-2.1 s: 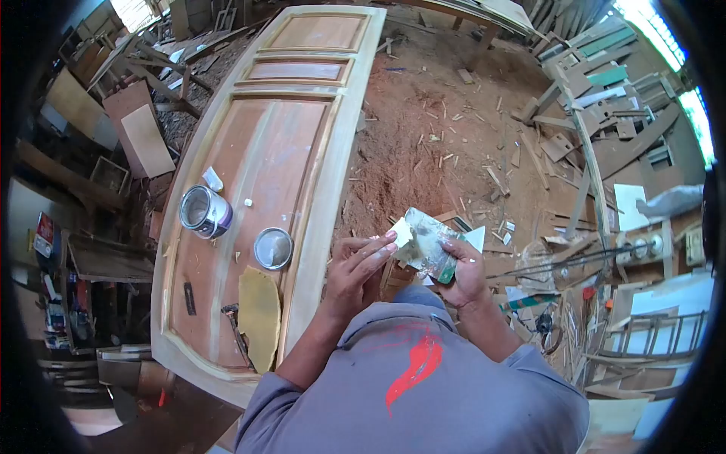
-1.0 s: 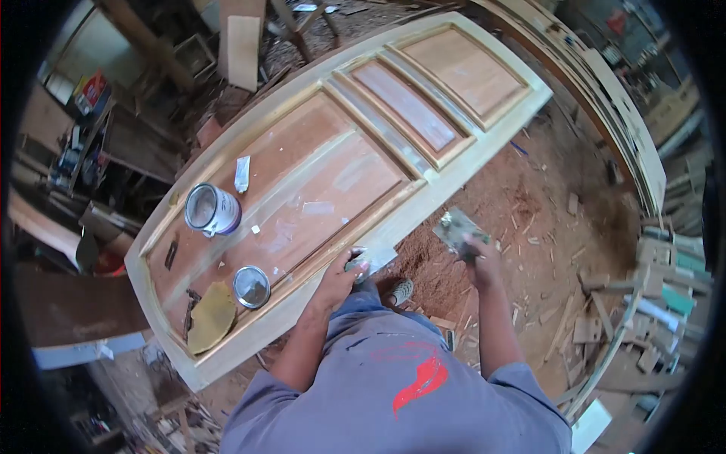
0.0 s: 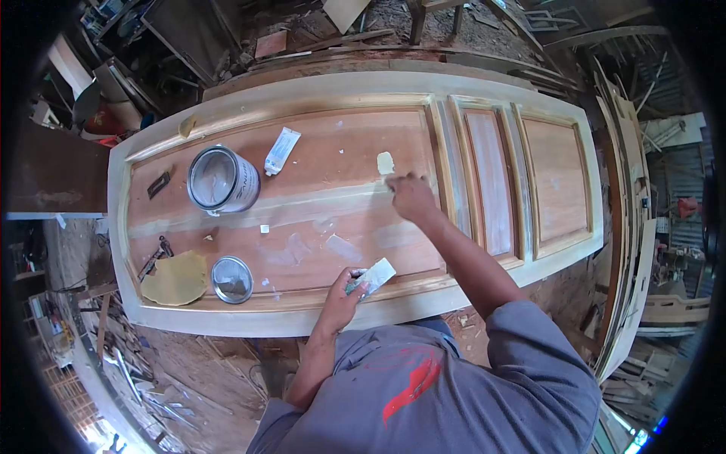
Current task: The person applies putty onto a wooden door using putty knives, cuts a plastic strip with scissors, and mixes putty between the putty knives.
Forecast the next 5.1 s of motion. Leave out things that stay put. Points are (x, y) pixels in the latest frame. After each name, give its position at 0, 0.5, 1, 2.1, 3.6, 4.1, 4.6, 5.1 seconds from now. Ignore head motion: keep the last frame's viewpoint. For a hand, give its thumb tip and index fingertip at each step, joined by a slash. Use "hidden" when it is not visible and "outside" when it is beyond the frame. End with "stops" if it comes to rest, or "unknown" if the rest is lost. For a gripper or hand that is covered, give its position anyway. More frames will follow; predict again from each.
wide putty knife with green handle: (397, 184) (393, 194) (409, 164) (415, 185) (502, 325) (428, 222) (347, 174) (339, 157)
narrow putty knife: (372, 278) (370, 285) (366, 287) (344, 268) (465, 328) (361, 303) (319, 283) (319, 275)
left hand: (367, 283)/(366, 277) (366, 290)/(365, 282) (361, 293)/(360, 285) (337, 274)/(336, 267) (460, 348)/(487, 335) (365, 321)/(354, 306) (316, 296)/(309, 286) (313, 284)/(308, 275)
right hand: (402, 194)/(391, 180) (395, 208)/(388, 190) (413, 170)/(410, 164) (419, 190)/(409, 181) (513, 321)/(500, 312) (430, 226)/(423, 210) (344, 186)/(342, 180) (337, 153)/(328, 140)

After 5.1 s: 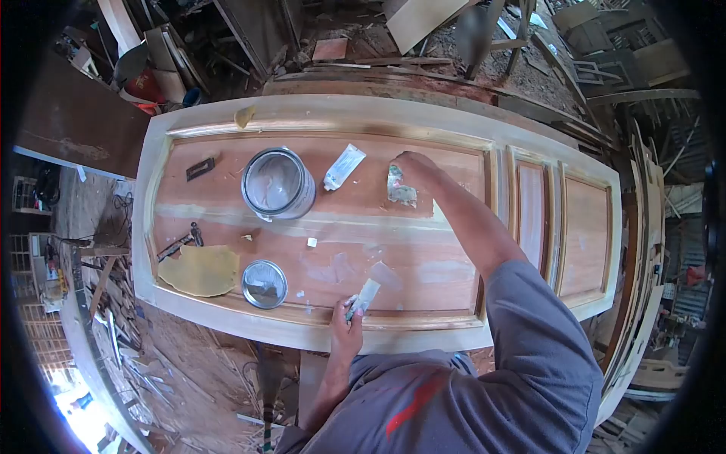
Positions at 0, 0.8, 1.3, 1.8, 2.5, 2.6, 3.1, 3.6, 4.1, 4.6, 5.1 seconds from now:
wide putty knife with green handle: (400, 187) (375, 213) (451, 281) (516, 344) (554, 353) (552, 352) (554, 356) (559, 351) (572, 347) (571, 338) (567, 349)
narrow putty knife: (363, 300) (348, 294) (369, 304) (420, 315) (448, 288) stops
left hand: (359, 309)/(354, 299) (348, 309)/(340, 297) (371, 319)/(369, 306) (425, 330)/(420, 317) (590, 394)/(600, 389) (605, 409)/(612, 406) (606, 414)/(614, 409) (610, 409)/(619, 402) (493, 358)/(492, 344) (447, 352)/(442, 337) (430, 307)/(399, 291)
right hand: (399, 183)/(393, 168) (373, 229)/(366, 219) (450, 292)/(443, 284) (515, 347)/(515, 337) (554, 357)/(553, 350) (553, 355)/(551, 349) (556, 359)/(556, 352) (560, 354)/(560, 347) (573, 351)/(572, 344) (573, 340)/(571, 334) (570, 349)/(567, 346)

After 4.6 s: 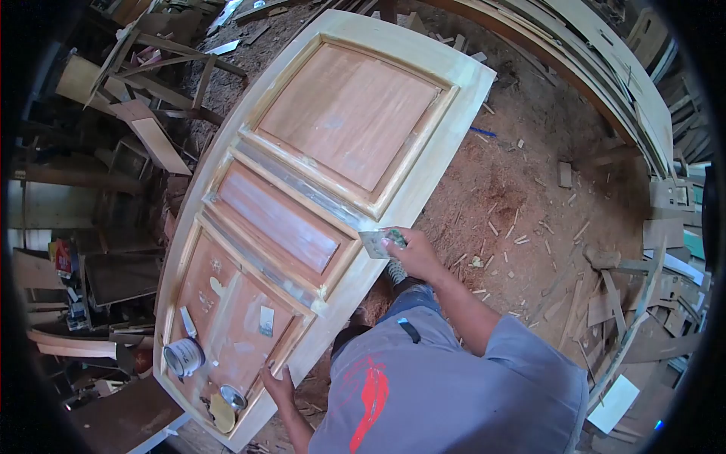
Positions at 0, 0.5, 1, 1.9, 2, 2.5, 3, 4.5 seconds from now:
wide putty knife with green handle: (381, 242) (402, 252) (417, 238) (450, 93) (450, 92) (434, 111) (430, 116) (432, 127)
left hand: (286, 368)/(271, 363) (259, 347)/(243, 354) (261, 342)/(241, 347) (403, 113)/(384, 95) stops
right hand: (384, 243)/(383, 234) (404, 249)/(401, 247) (422, 237)/(422, 231) (453, 90)/(453, 92) (454, 89)/(453, 92) (439, 100)/(443, 89) (434, 107)/(440, 93) (430, 113)/(432, 117)

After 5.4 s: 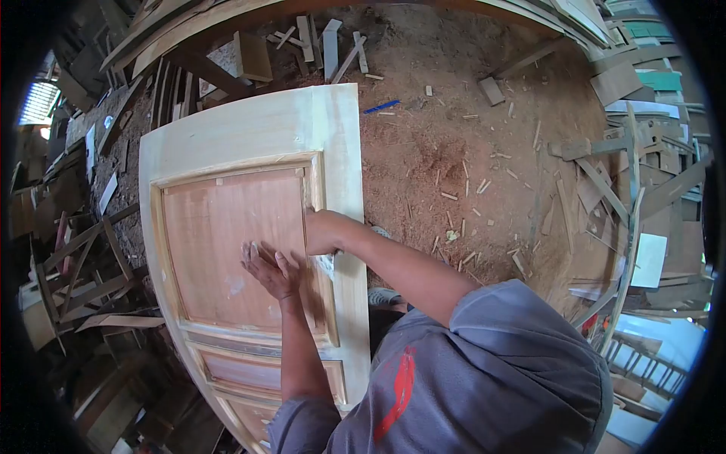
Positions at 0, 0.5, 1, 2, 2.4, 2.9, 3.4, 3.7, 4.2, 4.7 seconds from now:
wide putty knife with green handle: (326, 264) (337, 241) (286, 199) (326, 265) (326, 258) (311, 238) (312, 239) (312, 241) (313, 247) (288, 242)
left hand: (279, 251)/(255, 243) (301, 278)/(272, 264) (273, 272)/(245, 267) (263, 302)/(248, 295) (264, 293)/(247, 289) stops
right hand: (312, 244)/(314, 239) (341, 240)/(342, 222) (294, 204)/(292, 197) (317, 264)/(302, 235) (323, 253)/(322, 243) (304, 234)/(306, 227) (303, 236)/(306, 227) (304, 240)/(307, 231) (304, 243)/(305, 235) (280, 240)/(281, 228)

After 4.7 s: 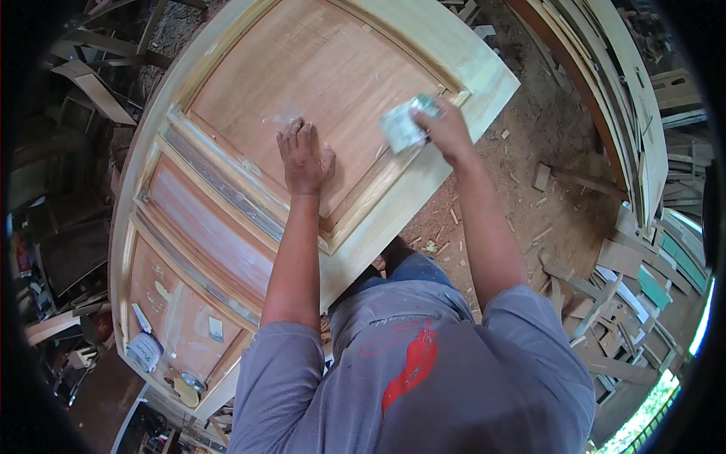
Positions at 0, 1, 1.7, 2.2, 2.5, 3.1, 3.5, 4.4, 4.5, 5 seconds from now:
wide putty knife with green handle: (407, 123) (390, 130) (252, 159) (216, 150) (214, 159) (211, 170) (210, 165) (221, 175) (215, 169) (189, 145)
left hand: (324, 146)/(311, 124) (319, 164)/(306, 146) (320, 151)/(313, 132) (324, 156)/(311, 138) stops
right hand: (408, 113)/(411, 107) (392, 123)/(395, 112) (257, 153)/(261, 143) (212, 143)/(204, 144) (209, 153)/(200, 159) (204, 159)/(201, 169) (204, 152)/(202, 165) (210, 159)/(206, 171) (208, 157)/(205, 168) (188, 140)/(179, 138)

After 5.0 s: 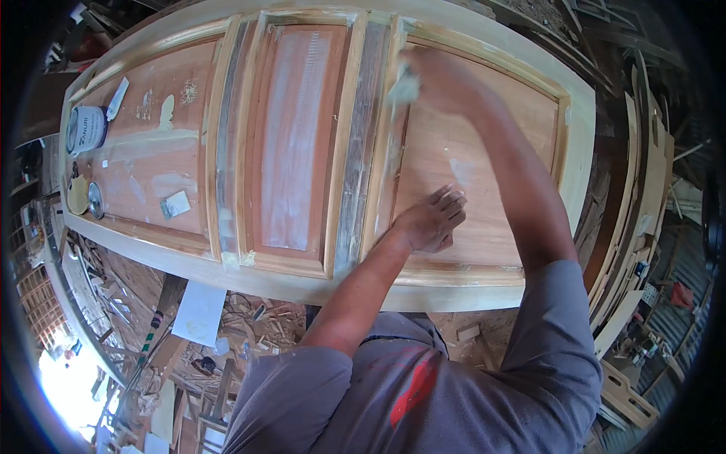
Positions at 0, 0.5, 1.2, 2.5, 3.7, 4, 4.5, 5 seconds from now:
wide putty knife with green handle: (404, 86) (448, 171) (507, 97) (479, 210) stops
long blue plastic strip: hidden hidden hidden (487, 256) (487, 256) (488, 256) (530, 293) (529, 366)
left hand: (450, 233)/(457, 212) (449, 234)/(457, 212) (450, 235)/(460, 213) (457, 239)/(470, 225) (554, 271)/(565, 254) (558, 273)/(569, 259) (551, 280)/(565, 264) (545, 377)/(547, 368)
right hand: (413, 84)/(406, 67) (445, 155)/(412, 136) (518, 101)/(518, 85) (486, 296)/(489, 290) (485, 263)/(486, 258) (487, 259)/(488, 255) (525, 301)/(528, 298) (508, 378)/(517, 370)

